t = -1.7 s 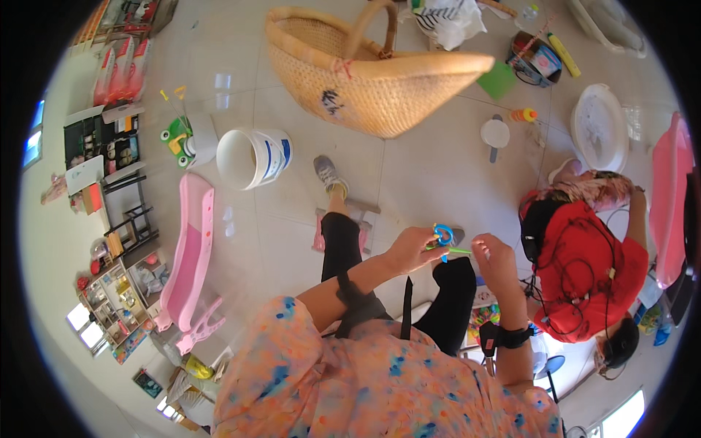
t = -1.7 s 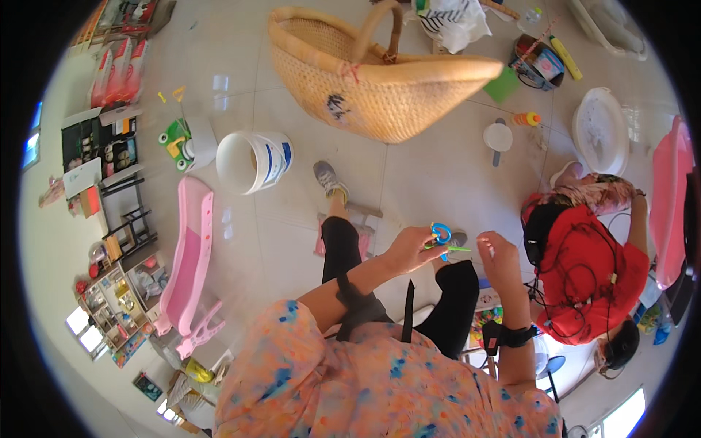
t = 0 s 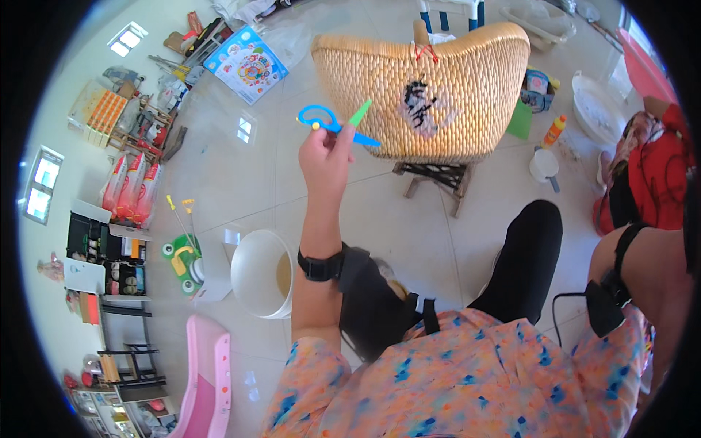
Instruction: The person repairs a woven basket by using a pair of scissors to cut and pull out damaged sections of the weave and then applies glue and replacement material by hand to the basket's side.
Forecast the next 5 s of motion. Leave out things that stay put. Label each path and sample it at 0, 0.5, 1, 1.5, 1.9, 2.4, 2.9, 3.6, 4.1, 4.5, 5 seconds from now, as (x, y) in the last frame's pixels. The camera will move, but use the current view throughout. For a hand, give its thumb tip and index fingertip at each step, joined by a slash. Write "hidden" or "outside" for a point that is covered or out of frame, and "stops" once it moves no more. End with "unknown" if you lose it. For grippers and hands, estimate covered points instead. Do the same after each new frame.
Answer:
blue and green scissors: (344, 130) (378, 134) (379, 128) (380, 140) (380, 132) (375, 138) (375, 144) (377, 131) (392, 98) (388, 104) (387, 107)
left hand: (350, 124)/(347, 128) (383, 135)/(375, 136) (382, 130)/(375, 131) (387, 141)/(380, 141) (388, 138)/(379, 131) (382, 144)/(373, 141) (379, 148)/(374, 145) (387, 133)/(378, 136) (393, 103)/(381, 104) (389, 110)/(377, 110) (388, 115)/(376, 116)

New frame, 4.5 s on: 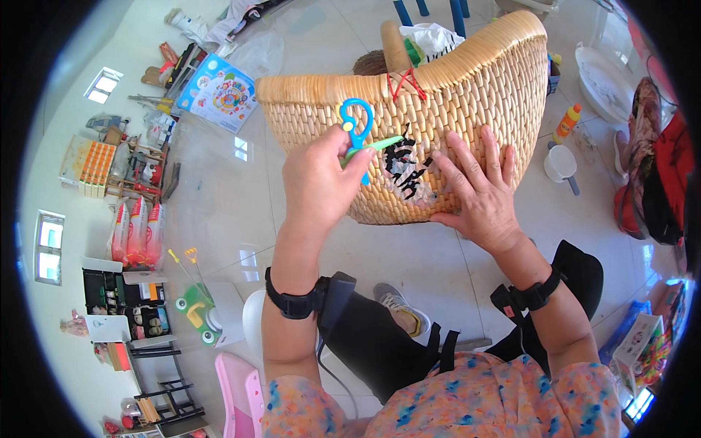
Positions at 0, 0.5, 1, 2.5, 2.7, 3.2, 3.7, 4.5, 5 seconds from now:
blue and green scissors: (359, 142) (359, 147) (361, 156) (359, 131) (369, 136) (358, 133) (358, 136) (355, 137) (361, 138)
left hand: (361, 151)/(345, 154) (362, 157)/(345, 162) (371, 164)/(350, 165) (368, 140)/(350, 140) (370, 146)/(352, 145) (368, 143)/(349, 142) (368, 149)/(346, 148) (364, 147)/(343, 149) (371, 148)/(350, 147)

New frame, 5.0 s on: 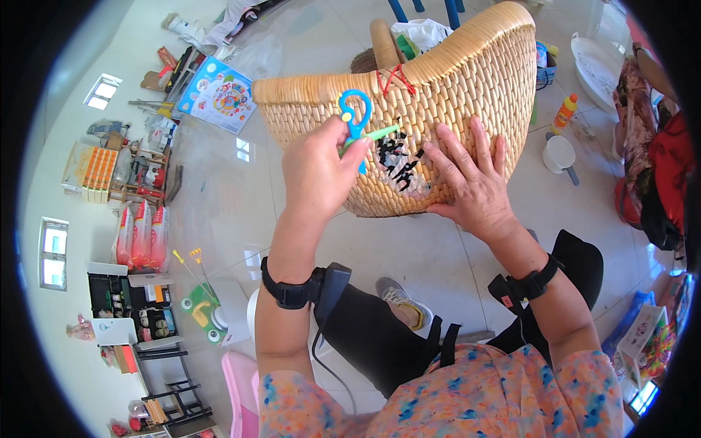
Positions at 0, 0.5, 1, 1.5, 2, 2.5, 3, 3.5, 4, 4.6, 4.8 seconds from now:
blue and green scissors: (357, 132) (362, 140) (397, 189) (400, 186) (402, 173) (399, 173) (394, 166) (400, 189) (401, 181) (393, 179) (367, 199)
left hand: (367, 142)/(347, 142) (367, 151)/(352, 147) (393, 193)/(403, 170) (391, 189)/(396, 158) (391, 182)/(401, 148) (394, 178)/(401, 148) (388, 175)/(397, 142) (388, 195)/(400, 161) (387, 191)/(399, 159) (381, 184)/(385, 153) (372, 195)/(371, 188)

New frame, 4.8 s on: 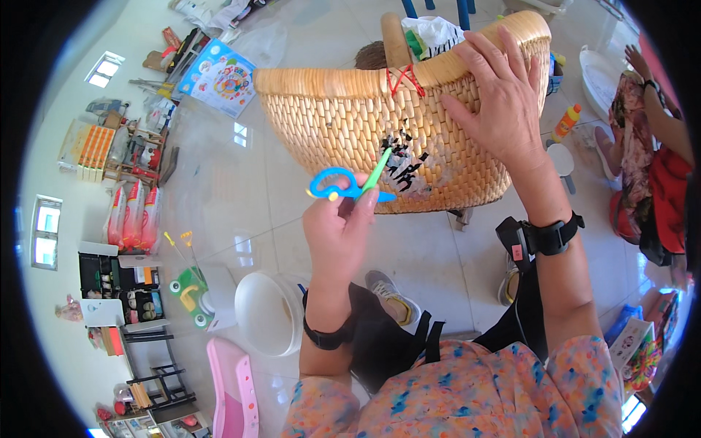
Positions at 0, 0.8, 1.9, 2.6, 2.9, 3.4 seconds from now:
blue and green scissors: (361, 191) (363, 182) (389, 215) (403, 217) (388, 214) (436, 253)
left hand: (367, 187)/(367, 180) (363, 175)/(362, 186) (389, 208)/(395, 204) (388, 209)/(409, 194) (383, 209)/(394, 203) (432, 237)/(445, 238)
right hand: (449, 92)/(458, 44) (437, 94)/(448, 44) (439, 208)/(440, 170) (539, 237)/(545, 210) (555, 224)/(557, 217) (567, 223)/(548, 220)

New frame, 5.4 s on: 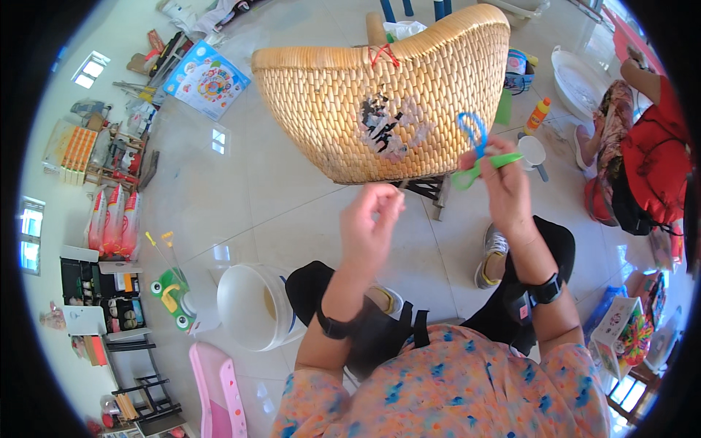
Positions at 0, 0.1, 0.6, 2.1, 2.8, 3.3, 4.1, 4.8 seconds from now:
blue and green scissors: (483, 159) (501, 125) (471, 114) (476, 123) (475, 124) stops
small metal nail: (401, 186) (368, 144) (365, 113) (370, 117) (370, 133) (376, 135) (374, 134) (381, 134)
left hand: (402, 199)/(401, 195) (355, 151)/(357, 145) (346, 123)/(352, 112) (350, 131)/(358, 117) (354, 146)/(361, 134) (366, 148)/(371, 138) (362, 147)/(368, 136) (368, 146)/(373, 136)
right hand: (481, 159)/(480, 138) (492, 122)/(498, 93) (455, 131)/(467, 83) (458, 140)/(464, 80) (459, 141)/(465, 78) (457, 143)/(462, 77) (459, 146)/(463, 78) (456, 149)/(463, 76)

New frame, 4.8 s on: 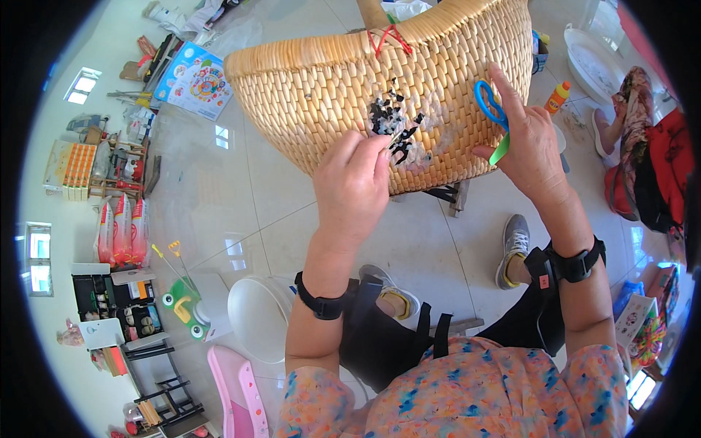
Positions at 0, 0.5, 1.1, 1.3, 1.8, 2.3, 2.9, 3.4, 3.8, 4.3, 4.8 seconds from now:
small metal nail: (394, 137) (395, 123) (400, 127) (398, 127) (402, 137) (402, 121) (410, 124) (416, 119) (406, 118) (411, 124) (412, 125)
left hand: (379, 153)/(385, 141) (381, 137)/(386, 127) (387, 141)/(393, 133) (387, 143)/(393, 133) (388, 144)/(394, 134) (389, 136)/(396, 126) (397, 135)/(403, 125) (403, 129)/(408, 119) (398, 129)/(401, 121) stops

